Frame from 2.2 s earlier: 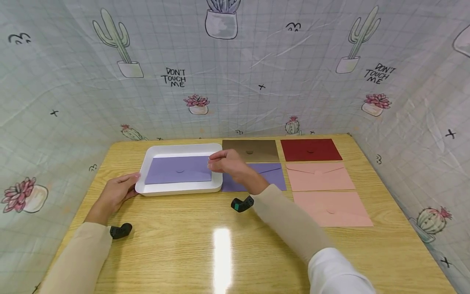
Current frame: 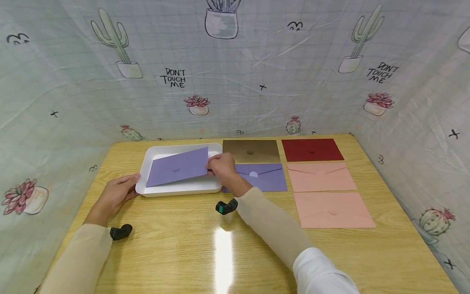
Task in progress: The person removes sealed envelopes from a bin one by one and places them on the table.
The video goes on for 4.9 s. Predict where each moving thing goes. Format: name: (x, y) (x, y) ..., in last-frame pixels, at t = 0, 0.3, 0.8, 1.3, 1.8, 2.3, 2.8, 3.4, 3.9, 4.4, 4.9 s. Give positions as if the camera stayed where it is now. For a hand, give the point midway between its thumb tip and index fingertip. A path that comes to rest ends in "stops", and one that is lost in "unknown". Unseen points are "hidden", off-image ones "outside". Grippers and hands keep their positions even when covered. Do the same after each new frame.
purple envelope: (178, 167) (181, 164) (183, 162) (183, 160) (184, 160) (190, 160) (201, 162) (217, 163) (226, 165) (232, 168) (239, 174)
right hand: (204, 165) (206, 163) (211, 160) (214, 160) (217, 158) (225, 158) (237, 160) (252, 162) (261, 164) (269, 168) (275, 172)

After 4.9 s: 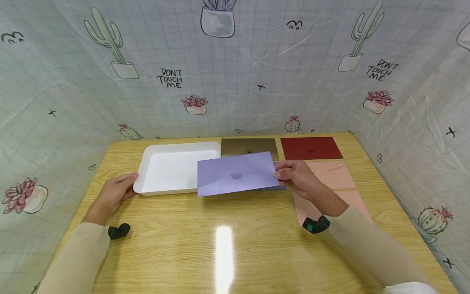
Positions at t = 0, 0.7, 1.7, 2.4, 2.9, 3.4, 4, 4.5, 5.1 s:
purple envelope: (236, 174) (247, 180) (251, 194) (257, 201) (258, 205) (256, 208) stops
right hand: (273, 172) (281, 178) (287, 195) (294, 203) (293, 206) (291, 209) stops

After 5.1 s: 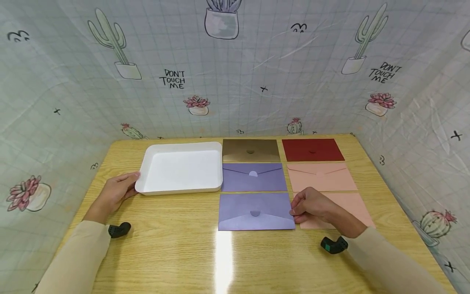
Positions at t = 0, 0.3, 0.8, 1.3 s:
right hand: (290, 213) (292, 213) (293, 208) (289, 203)

